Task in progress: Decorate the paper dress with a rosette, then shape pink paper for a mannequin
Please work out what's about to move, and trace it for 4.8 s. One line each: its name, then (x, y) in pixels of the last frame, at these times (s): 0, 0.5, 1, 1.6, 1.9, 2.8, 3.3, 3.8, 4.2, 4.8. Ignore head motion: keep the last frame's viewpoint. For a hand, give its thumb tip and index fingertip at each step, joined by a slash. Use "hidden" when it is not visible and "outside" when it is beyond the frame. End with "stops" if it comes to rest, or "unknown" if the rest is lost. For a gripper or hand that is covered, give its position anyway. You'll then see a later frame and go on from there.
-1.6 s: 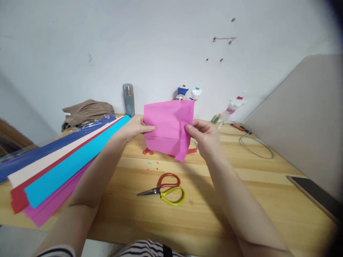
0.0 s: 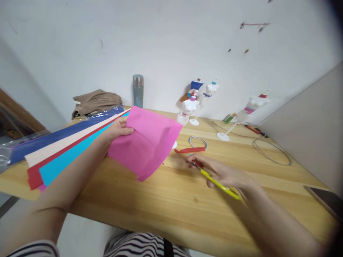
pink paper sheet: (146, 141) (149, 134) (154, 131) (166, 138) (168, 137) (167, 141) (168, 139) (169, 138) (165, 140) (165, 137)
red and yellow handled scissors: (203, 171) (191, 161) (185, 170) (188, 169) stops
left hand: (135, 131)/(138, 124) (145, 122)/(148, 117) (145, 120)/(148, 114) (157, 127)/(159, 120) (158, 120)/(156, 125) (152, 128)/(151, 125) (149, 130)/(152, 126) (156, 128)/(150, 127) (154, 125)/(149, 124) (153, 124)/(149, 124)
right hand: (204, 184)/(187, 165) (189, 172)/(177, 156) (186, 174)/(177, 158) (189, 134)/(188, 132) (190, 131)/(189, 129) (196, 134)/(193, 132) (185, 135)/(188, 129) (187, 133)/(190, 125) (183, 136)/(186, 130) (185, 133)/(190, 137)

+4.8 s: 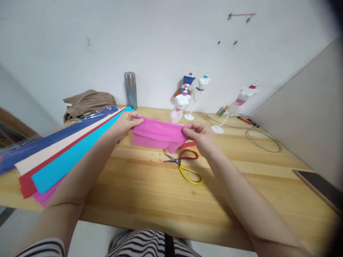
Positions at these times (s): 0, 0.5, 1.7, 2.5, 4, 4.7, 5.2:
pink paper sheet: (160, 134) (160, 133) (179, 144) (159, 130) (161, 136) (158, 132) (150, 133)
left hand: (147, 122)/(143, 122) (147, 117)/(141, 122) (168, 149)/(173, 134) (146, 111)/(145, 116) (144, 117)/(135, 117) (144, 116)/(140, 113) unknown
right hand: (179, 129)/(184, 132) (179, 128)/(184, 133) (179, 140)/(178, 134) (185, 129)/(190, 127) (191, 125)/(195, 131) (183, 129)/(184, 126) (179, 142)/(170, 126)

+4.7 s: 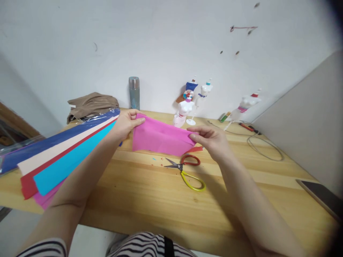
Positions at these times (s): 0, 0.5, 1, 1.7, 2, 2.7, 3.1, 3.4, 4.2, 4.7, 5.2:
pink paper sheet: (162, 136) (154, 138) (161, 143) (175, 129) (171, 130) (166, 133) (167, 131) (170, 133) (164, 147) (172, 171) (167, 129)
right hand: (186, 135)/(188, 131) (183, 147)/(175, 131) (172, 152)/(165, 151) (189, 131)/(189, 133) (188, 132)/(188, 132) (190, 129)/(193, 132) (191, 129)/(196, 117) (193, 127)/(198, 116) (179, 142)/(184, 145) (173, 153)/(175, 152) (213, 127)/(184, 140)

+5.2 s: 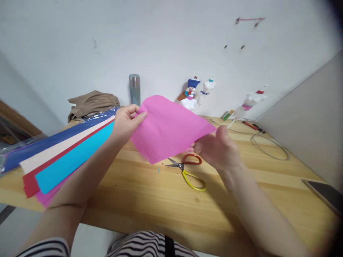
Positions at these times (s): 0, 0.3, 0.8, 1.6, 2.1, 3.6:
pink paper sheet: (167, 128) (167, 129) (169, 130) (165, 143) (165, 147) (167, 128)
left hand: (149, 116)/(143, 119) (150, 115)/(143, 118) (155, 119)/(149, 123) (144, 116)/(155, 130) (158, 126)/(157, 128) (148, 117)/(149, 118)
right hand: (215, 126)/(185, 139) (182, 138)/(183, 138) (187, 131)/(190, 135) (180, 152)/(184, 153) (185, 155)/(181, 147) (197, 126)/(198, 124)

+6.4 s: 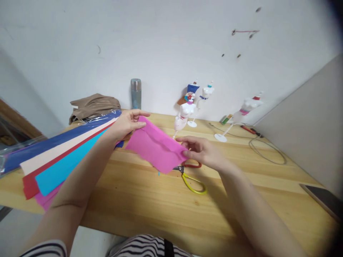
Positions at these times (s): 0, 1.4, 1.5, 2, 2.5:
left hand: (148, 126)/(150, 116) (149, 129)/(150, 121) (148, 127)/(149, 120) (147, 123)/(143, 123) (152, 123)/(146, 123)
right hand: (179, 152)/(174, 144) (167, 150)/(176, 158) (167, 151)/(177, 159) (172, 144)/(183, 155) (172, 147)/(179, 155)

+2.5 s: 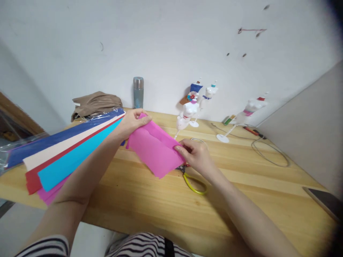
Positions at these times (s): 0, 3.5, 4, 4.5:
pink paper sheet: (155, 146) (173, 119) (172, 122) (170, 122)
right hand: (174, 146)/(181, 155) (185, 122)/(188, 126) (183, 122)/(188, 122) (178, 127)/(183, 123)

